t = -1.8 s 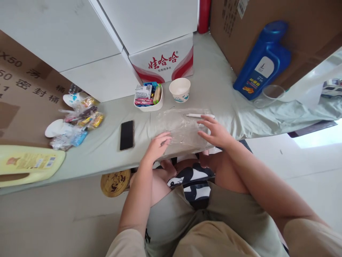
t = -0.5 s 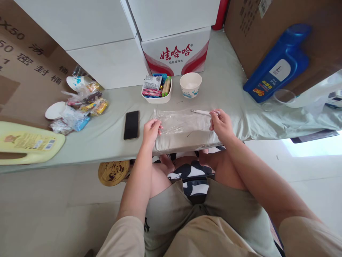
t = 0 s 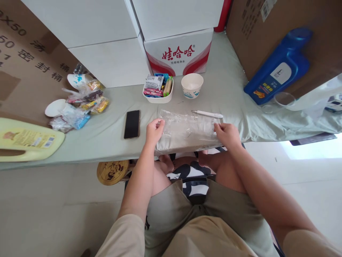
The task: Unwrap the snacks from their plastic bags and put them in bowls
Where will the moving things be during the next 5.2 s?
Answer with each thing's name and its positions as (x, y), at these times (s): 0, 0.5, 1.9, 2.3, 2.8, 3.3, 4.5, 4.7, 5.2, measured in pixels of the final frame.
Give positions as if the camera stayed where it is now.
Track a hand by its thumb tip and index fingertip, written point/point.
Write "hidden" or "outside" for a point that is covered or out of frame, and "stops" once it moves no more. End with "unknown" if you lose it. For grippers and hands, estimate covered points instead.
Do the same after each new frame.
clear plastic bag: (188, 130) (189, 134) (186, 123) (187, 137) (189, 126) (187, 126) (186, 125) (182, 122) hidden
left hand: (164, 121)/(164, 124) (170, 127)/(168, 118) (179, 121)/(178, 120) (175, 128)/(179, 129) (183, 127)/(181, 121) (180, 124)/(179, 120) (187, 123)/(182, 121) (182, 123)/(177, 123) (192, 81)/(194, 79)
right hand: (214, 124)/(215, 134) (211, 140)/(206, 122) (196, 121)/(194, 119) (201, 115)/(199, 126) (198, 119)/(204, 108) (197, 120)/(195, 118) (191, 125)/(192, 120) (188, 123)/(187, 122) (192, 122)/(190, 123)

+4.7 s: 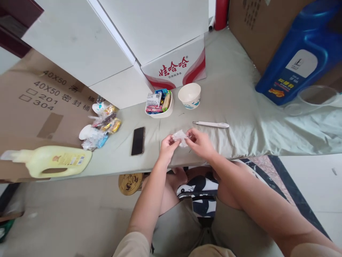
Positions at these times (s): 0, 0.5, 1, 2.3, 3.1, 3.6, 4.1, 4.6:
clear plastic bag: (108, 119) (108, 119) (108, 119) (111, 121) (185, 138) (182, 140) (181, 141) (188, 141)
brown snack packet: (110, 118) (110, 118) (110, 118) (114, 120) (187, 138) (181, 138) (181, 140) (186, 139)
left hand: (181, 139)/(177, 138) (189, 92)/(191, 90) (185, 84)/(185, 83) (114, 123)/(111, 121) (177, 142)/(179, 138) (180, 145)/(184, 143) (176, 137)/(175, 139) (186, 148)/(184, 137)
right hand: (186, 139)/(186, 138) (190, 138)/(188, 139) (192, 138)/(189, 139) (173, 149)/(172, 151) (193, 144)/(188, 131) (187, 144)/(183, 133) (187, 139)/(188, 147) (189, 144)/(191, 129)

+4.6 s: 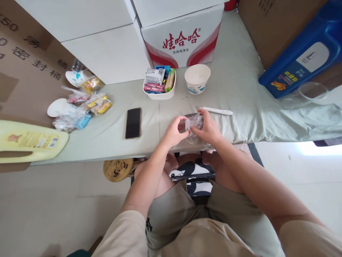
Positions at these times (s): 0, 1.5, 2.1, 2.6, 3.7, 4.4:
clear plastic bag: (193, 124) (172, 112) (157, 107) (186, 123) (177, 122) (178, 142)
brown snack packet: (191, 123) (172, 109) (156, 105) (187, 120) (184, 123) (184, 125)
white utility knife: (216, 111) (200, 111) (187, 120) (207, 114) stops
left hand: (189, 132)/(188, 121) (180, 119)/(169, 107) (168, 112)/(150, 103) (191, 131)/(185, 113) (161, 116)/(158, 111) (147, 120)/(152, 130)
right hand: (192, 128)/(195, 113) (203, 114)/(201, 123) (191, 124)/(192, 130) (208, 117)/(207, 115) (214, 116)/(207, 113) (199, 142)/(192, 144)

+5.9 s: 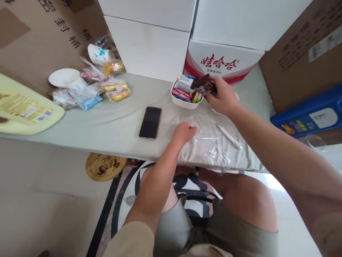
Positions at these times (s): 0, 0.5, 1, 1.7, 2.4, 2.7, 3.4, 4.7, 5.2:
clear plastic bag: (208, 141) (207, 140) (209, 140) (206, 138) (222, 140) (219, 140) (224, 142) (215, 158) (227, 151)
brown snack packet: (205, 85) (181, 90) (185, 91) stops
left hand: (194, 129)/(191, 136) (195, 128)/(189, 132) (194, 128)/(190, 134) (188, 123)/(185, 123) (198, 145)/(199, 140) (200, 136)/(196, 131) (199, 139)/(196, 140) (199, 141)/(204, 130) (213, 126)/(211, 127)
right hand: (207, 96)/(205, 81) (185, 95)/(182, 89) (193, 98)/(189, 98) (224, 159)/(218, 157) (263, 147)/(244, 140) (241, 155)/(236, 151) (256, 148)/(254, 148) (225, 163)/(227, 143) (226, 150)/(226, 150)

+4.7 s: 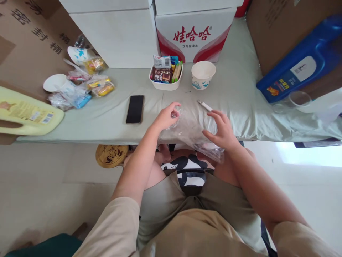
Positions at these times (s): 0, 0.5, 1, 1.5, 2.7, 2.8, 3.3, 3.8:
clear plastic bag: (192, 132) (196, 122) (202, 120) (200, 122) (191, 124) (191, 123) (196, 116) (194, 120)
left hand: (177, 120)/(181, 108) (177, 101)/(181, 103) (191, 122)/(193, 116) (182, 108)/(184, 121) (182, 120)/(178, 99) (182, 120)/(178, 98) (187, 120)/(189, 116) (187, 116)/(186, 112)
right hand: (201, 135)/(201, 117) (194, 122)/(198, 122) (201, 122)/(200, 118) (215, 116)/(212, 117) (209, 115)/(200, 110) (202, 121)/(198, 114) (199, 120)/(203, 120) (204, 118)/(201, 114)

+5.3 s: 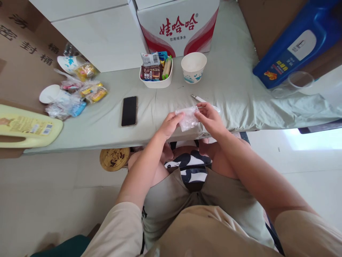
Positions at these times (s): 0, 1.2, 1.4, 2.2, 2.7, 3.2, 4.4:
brown snack packet: (152, 73) (152, 73) (152, 73) (152, 73) (152, 91) (155, 95) (225, 55)
white square bowl of snacks: (157, 73) (157, 73) (157, 73) (155, 74) (160, 91) (165, 95) (235, 63)
left hand: (187, 113)/(188, 119) (191, 93)/(191, 98) (184, 96)/(185, 100) (165, 89)/(160, 85) (161, 108)/(156, 109) (163, 117)/(158, 119) (209, 96)/(207, 97)
right hand: (191, 114)/(195, 109) (183, 58)/(188, 70) (191, 92)/(189, 92) (176, 90)/(174, 88) (178, 101)/(178, 89) (181, 104)/(179, 88) (218, 92)/(218, 86)

